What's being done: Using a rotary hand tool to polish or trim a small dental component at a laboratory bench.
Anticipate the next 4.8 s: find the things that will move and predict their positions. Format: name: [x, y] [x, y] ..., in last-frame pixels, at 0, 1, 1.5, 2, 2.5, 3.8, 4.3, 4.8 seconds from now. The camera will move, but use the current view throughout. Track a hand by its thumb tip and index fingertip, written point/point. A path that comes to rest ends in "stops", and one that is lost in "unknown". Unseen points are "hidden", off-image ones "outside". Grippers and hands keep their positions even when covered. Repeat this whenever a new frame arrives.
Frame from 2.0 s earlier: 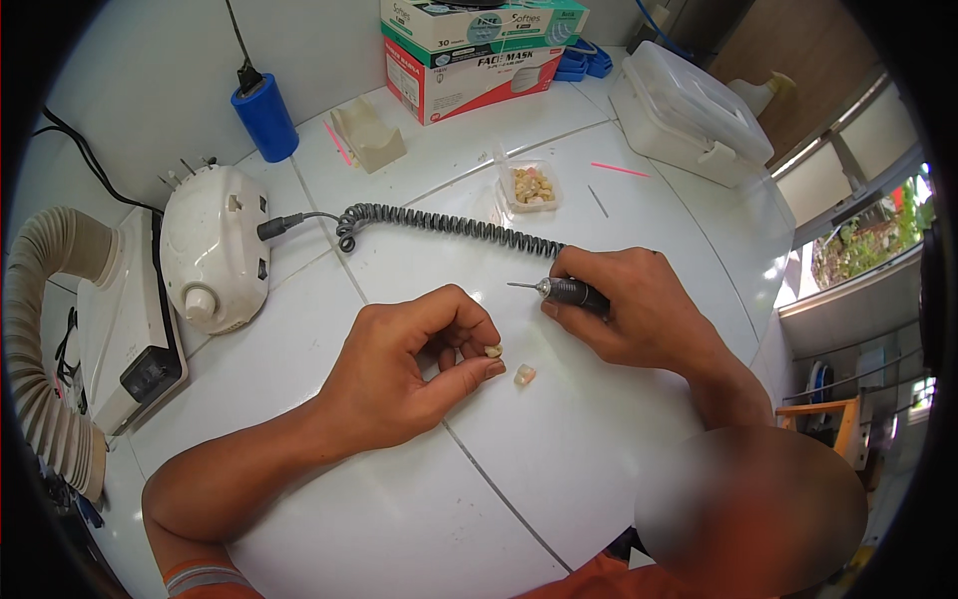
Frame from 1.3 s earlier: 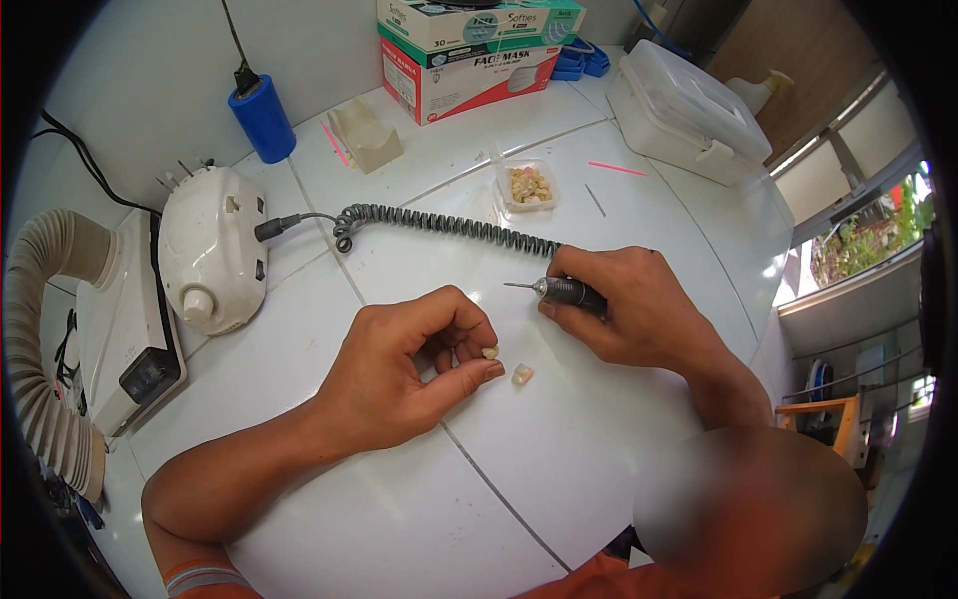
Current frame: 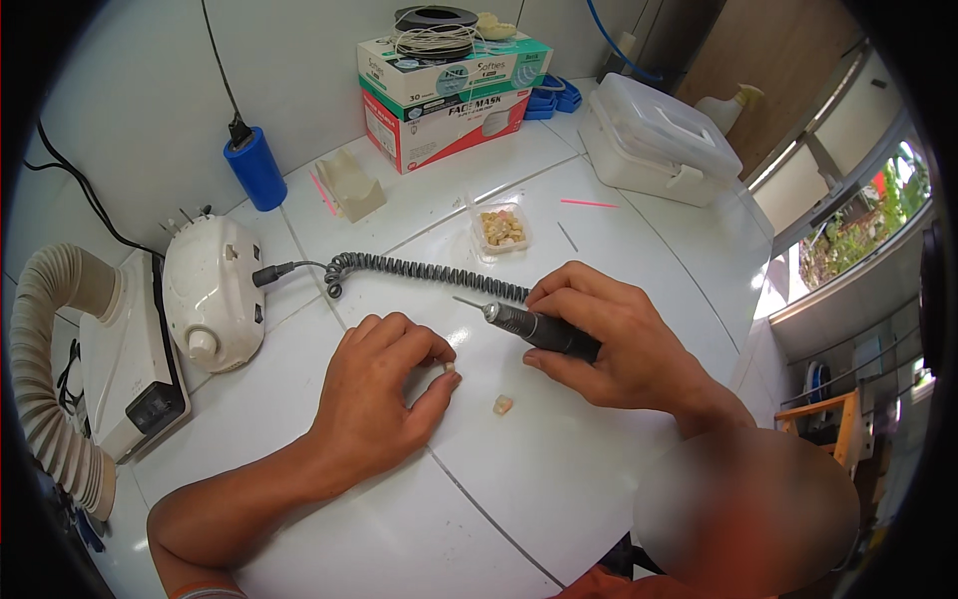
dark rotary handpiece with coiled cord: [543, 331] [485, 444] [487, 489] [483, 467] [502, 430] [554, 264] [545, 276] [545, 271]
thin metal bur: [467, 301] [397, 487] [415, 536] [401, 508] [420, 470] [392, 243] [187, 170] [167, 196]
left hand: [444, 380]/[441, 362] [527, 463]/[464, 428] [545, 492]/[463, 465] [547, 479]/[469, 448] [523, 475]/[477, 410] [377, 253]/[375, 245] [160, 178]/[159, 173] [145, 194]/[145, 191]
right hand: [533, 361]/[535, 319] [509, 437]/[517, 407] [504, 465]/[516, 444] [509, 435]/[526, 418] [520, 431]/[515, 413] [570, 289]/[566, 265] [563, 301]/[555, 274] [565, 299]/[555, 272]

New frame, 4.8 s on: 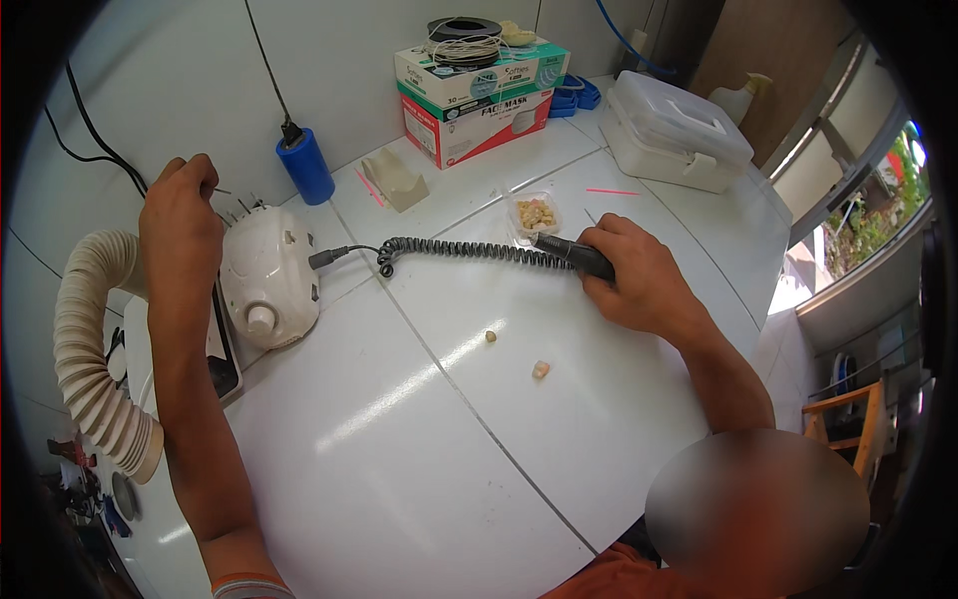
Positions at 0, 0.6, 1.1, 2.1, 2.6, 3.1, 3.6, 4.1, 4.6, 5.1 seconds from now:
dark rotary handpiece with coiled cord: [576, 255] [580, 256] [580, 256] [558, 289] [561, 287] [560, 288] [557, 297] stops
thin metal bur: [222, 190] [232, 209] hidden hidden hidden hidden hidden hidden hidden hidden
metal bur with small grinding tip: hidden hidden hidden [486, 272] [489, 276] [490, 280] [495, 294] stops
left hand: [200, 188]/[200, 185] [206, 206]/[216, 197] [216, 192]/[231, 172] [466, 274]/[461, 263] [469, 283]/[458, 272] [471, 286]/[463, 276] [482, 302]/[480, 291] [483, 306]/[479, 294] stops
right hand: [595, 280]/[585, 255] [597, 280]/[587, 255] [596, 280]/[588, 258] [540, 315]/[572, 295] [543, 312]/[575, 296] [544, 314]/[574, 294] [544, 321]/[573, 302] [549, 335]/[563, 293] [545, 334]/[566, 301] [545, 320]/[569, 311]

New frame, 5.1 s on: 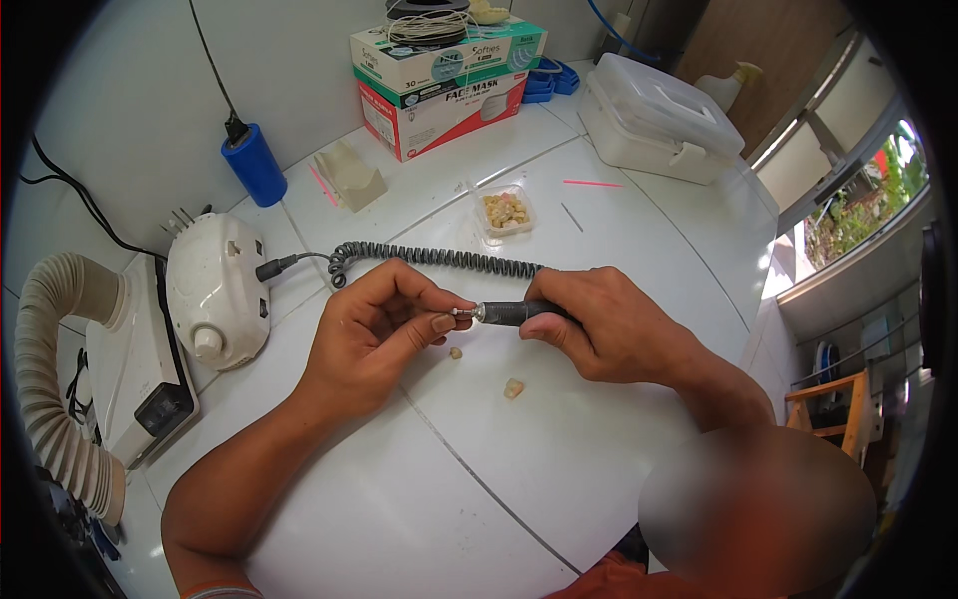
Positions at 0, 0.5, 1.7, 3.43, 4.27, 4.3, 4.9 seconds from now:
dark rotary handpiece with coiled cord: [530, 311] [535, 311] [523, 317] [529, 300] [526, 292] [526, 292] [531, 301]
small ivory dental crown: [455, 353] [455, 353] [455, 353] [445, 324] [447, 336] [448, 336] [452, 345]
metal bur with small grinding tip: [463, 311] [465, 313] [465, 315] [470, 297] [469, 286] [468, 287] [472, 297]
left hand: [447, 322]/[444, 308] [448, 323]/[448, 310] [460, 329]/[451, 316] [435, 336]/[441, 321] [436, 347]/[446, 332] [437, 348]/[449, 334] [449, 360]/[450, 339]
right hand: [517, 331]/[544, 317] [516, 350]/[542, 301] [530, 307]/[535, 324] [535, 296]/[536, 301] [533, 288]/[547, 305] [532, 289]/[547, 305] [532, 299]/[543, 309]

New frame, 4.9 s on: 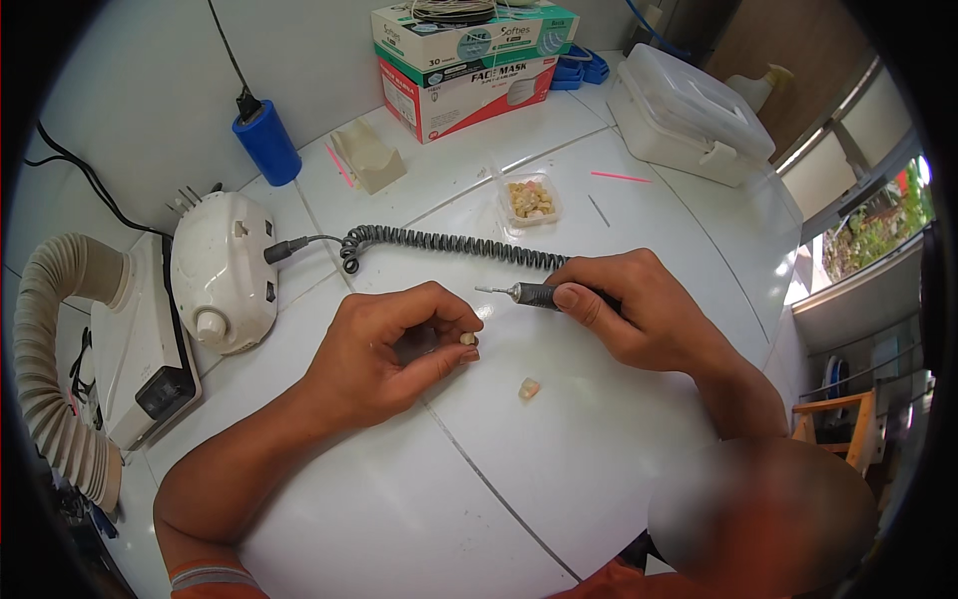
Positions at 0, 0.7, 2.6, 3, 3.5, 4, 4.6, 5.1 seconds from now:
dark rotary handpiece with coiled cord: [552, 297] [552, 301] [549, 335] stops
metal bur with small grinding tip: [491, 289] [491, 296] [483, 346] stops
left hand: [463, 354]/[465, 332] [472, 361]/[460, 337] stops
right hand: [554, 294]/[563, 305] [552, 300]/[566, 310] [530, 360]/[567, 336] stops

